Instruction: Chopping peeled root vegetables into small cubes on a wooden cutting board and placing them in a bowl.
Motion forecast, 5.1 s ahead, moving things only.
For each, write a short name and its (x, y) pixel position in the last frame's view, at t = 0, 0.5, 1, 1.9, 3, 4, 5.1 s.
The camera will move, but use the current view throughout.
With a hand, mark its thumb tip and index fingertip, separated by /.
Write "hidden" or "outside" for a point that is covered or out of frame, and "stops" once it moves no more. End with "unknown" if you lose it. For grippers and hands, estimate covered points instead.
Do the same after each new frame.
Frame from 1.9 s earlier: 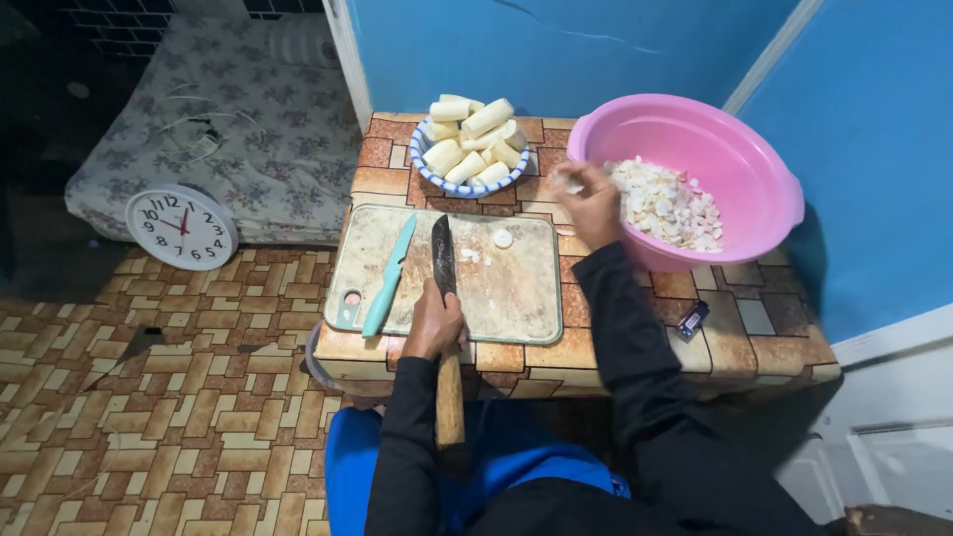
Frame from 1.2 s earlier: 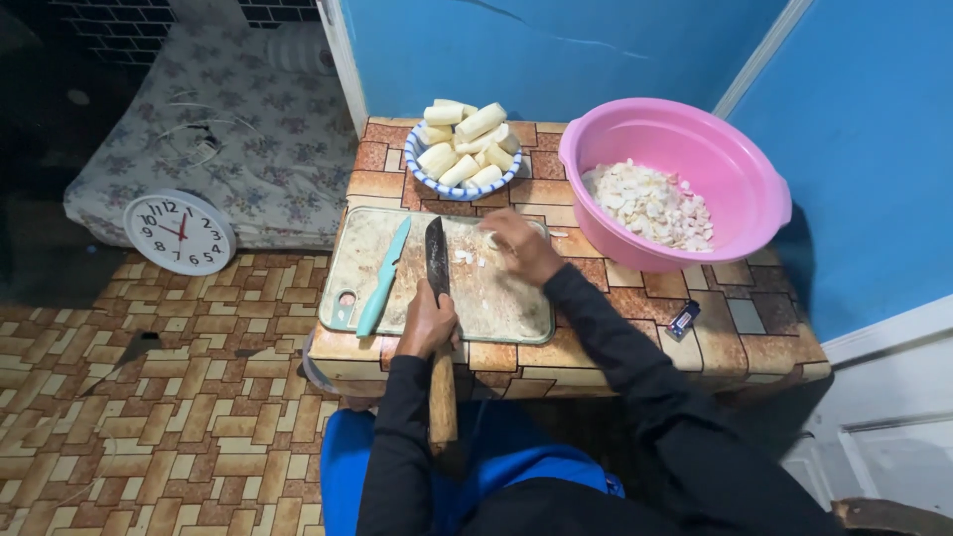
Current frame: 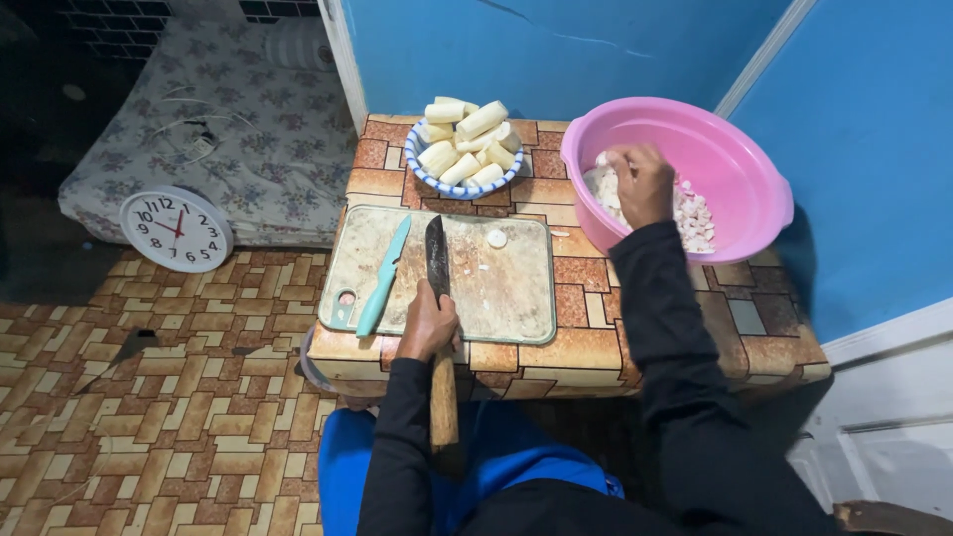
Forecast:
large knife with wooden handle: (441, 322) (440, 319) (456, 327) (476, 326) (481, 314) (483, 311) (467, 327)
left hand: (458, 299)/(446, 298) (457, 298)/(445, 297) (471, 309)/(462, 301) (484, 313)/(479, 303) (491, 295)/(485, 287) (489, 280)/(482, 281) (484, 315)/(466, 296)
right hand: (608, 153)/(611, 155) (511, 231)/(502, 216) (492, 243)/(485, 228) (482, 236)/(483, 223) (485, 231)/(486, 222) (483, 233)/(486, 224) (491, 238)/(492, 228)

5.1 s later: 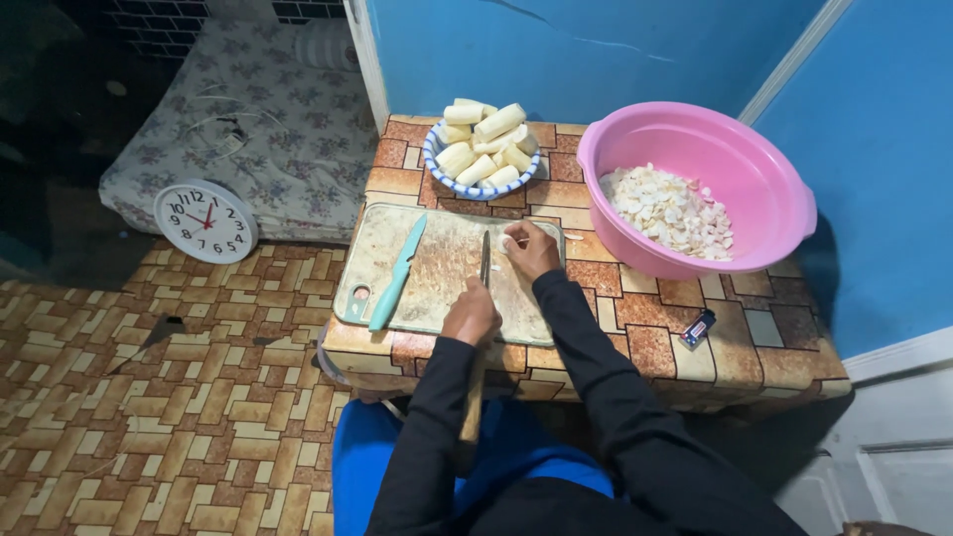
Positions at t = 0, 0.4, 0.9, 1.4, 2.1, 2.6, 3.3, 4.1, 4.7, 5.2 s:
large knife with wooden handle: (479, 328) (484, 332) (491, 330) (488, 328) (495, 318) (496, 326) (498, 319) (480, 324) stops
left hand: (497, 317)/(480, 297) (500, 318)/(487, 305) (500, 315)/(494, 303) (495, 313)/(490, 302) (501, 293)/(499, 291) (501, 299)/(498, 297) (508, 286)/(500, 289) (501, 311)/(481, 295) (497, 302)/(485, 295) (497, 303)/(486, 297)

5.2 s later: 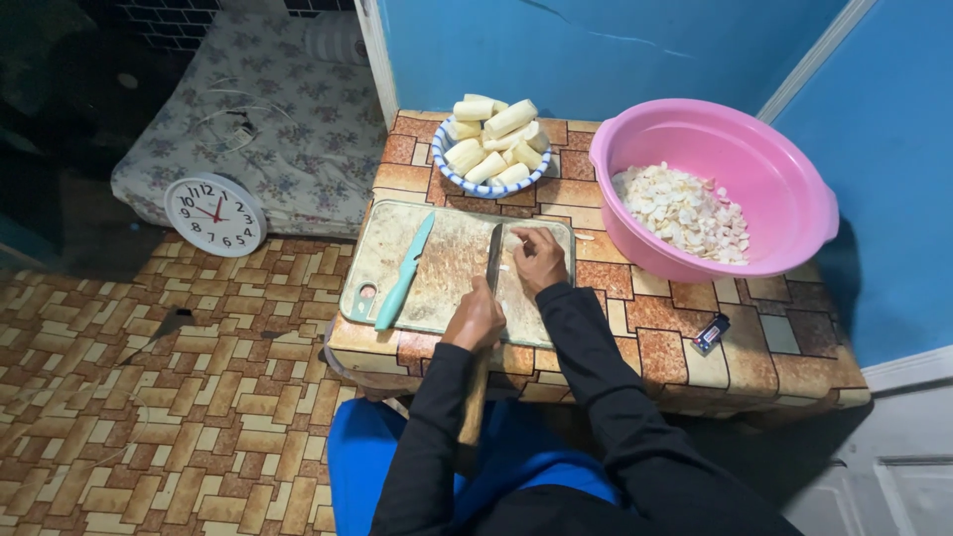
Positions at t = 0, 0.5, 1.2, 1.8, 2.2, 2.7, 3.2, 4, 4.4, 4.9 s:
large knife with wooden handle: (485, 325) (486, 324) (489, 330) (497, 330) (504, 319) (497, 327) (496, 325) (488, 323) stops

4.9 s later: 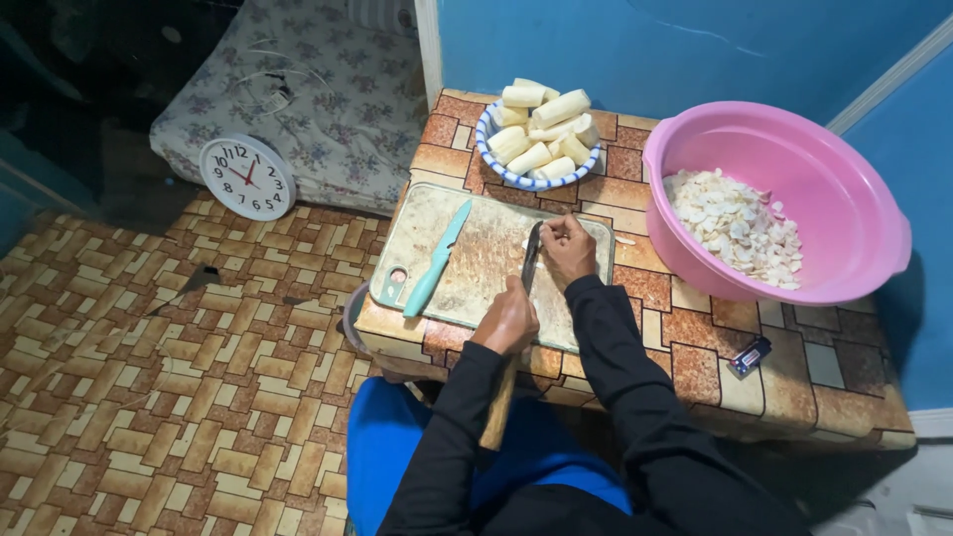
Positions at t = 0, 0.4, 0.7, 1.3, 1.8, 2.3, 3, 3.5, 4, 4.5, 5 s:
large knife with wooden handle: (517, 326) (519, 328) (519, 328) (522, 325) (528, 321) (523, 326) (529, 317) (533, 309) (520, 319) (508, 328) (511, 334)
left hand: (531, 303)/(522, 298) (531, 305)/(522, 299) (533, 306)/(522, 300) (534, 306)/(524, 297) (539, 302)/(533, 293) (533, 313)/(528, 300) (537, 289)/(535, 288) (540, 278)/(537, 279) (542, 312)/(527, 290) (517, 308)/(514, 283) (520, 320)/(511, 283)
right hand: (544, 232)/(549, 227) (545, 233)/(549, 227) (545, 233)/(548, 228) (548, 230)/(548, 227) (545, 233)/(548, 231) (549, 231)/(548, 234) (548, 232)/(550, 229) (549, 230)/(552, 227) (555, 233)/(552, 228) (554, 236)/(552, 225) (563, 244)/(558, 220)

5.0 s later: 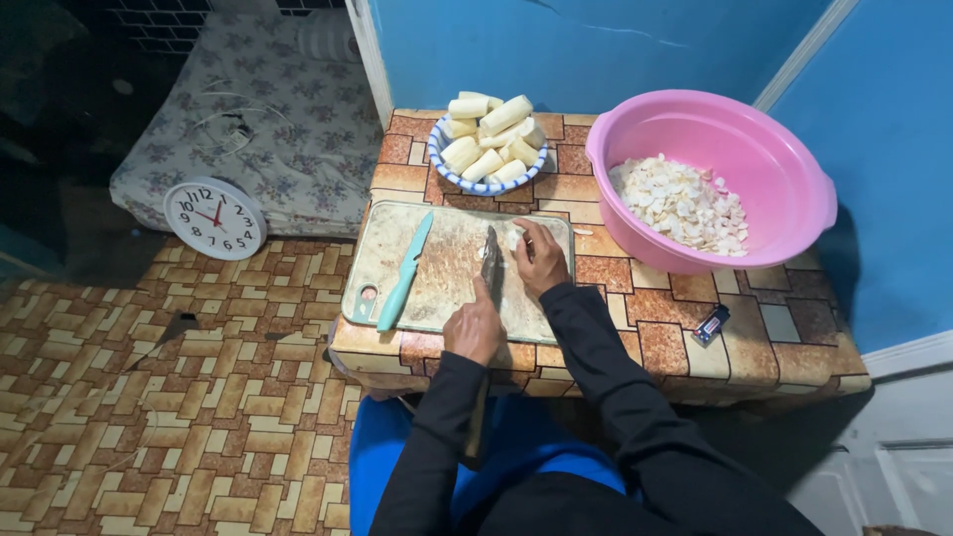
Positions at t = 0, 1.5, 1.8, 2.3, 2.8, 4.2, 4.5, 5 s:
left hand: (491, 319)/(478, 285) (491, 299)/(484, 291) (507, 320)/(500, 311) (511, 325)/(501, 311) (509, 322)/(500, 310) (504, 308)/(499, 298) (496, 306)/(488, 302) (499, 307)/(490, 302)
right hand: (523, 241)/(514, 220) (519, 247)/(518, 235) (515, 245)/(516, 238) (512, 248)/(511, 237) (515, 249)/(513, 236) (504, 244)/(505, 233) stops

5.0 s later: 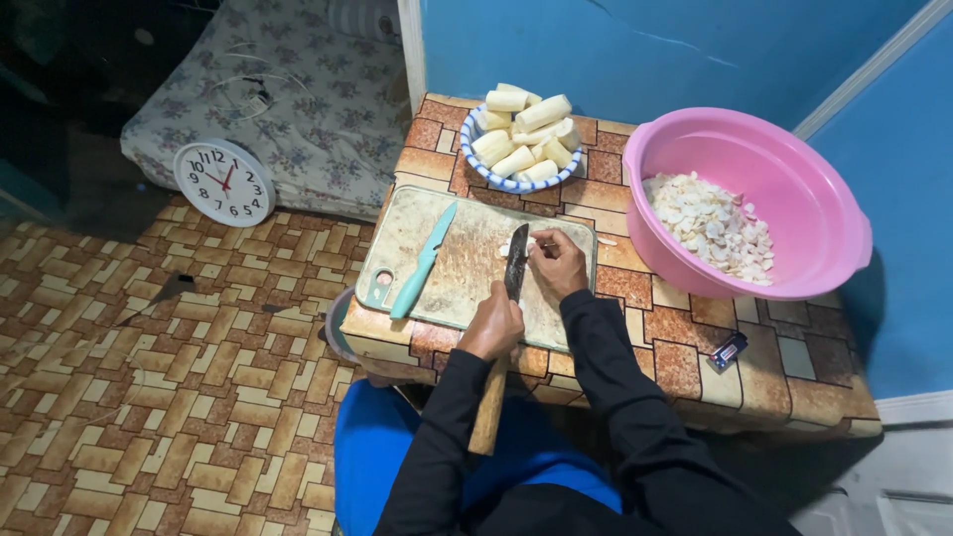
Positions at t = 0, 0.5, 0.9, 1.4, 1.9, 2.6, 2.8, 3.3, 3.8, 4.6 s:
large knife with wooden handle: (503, 328) (504, 328) (506, 329) (502, 356) (507, 311) (518, 308) (518, 308) (524, 313) stops
left hand: (518, 309)/(508, 303) (515, 309)/(505, 305) (518, 314)/(510, 308) (519, 341)/(509, 327) (526, 289)/(521, 278) (530, 263)/(532, 257) (532, 273)/(528, 261) (541, 261)/(535, 242) (554, 270)/(522, 245) (546, 260)/(513, 258)
right hand: (532, 248)/(533, 236) (536, 249)/(539, 236) (547, 242)/(548, 230) (553, 243)/(556, 228) (543, 245)/(543, 233) (543, 238)/(539, 223) (546, 240)/(540, 227) (545, 241)/(536, 229) (532, 247)/(531, 238) (525, 255)/(527, 255)

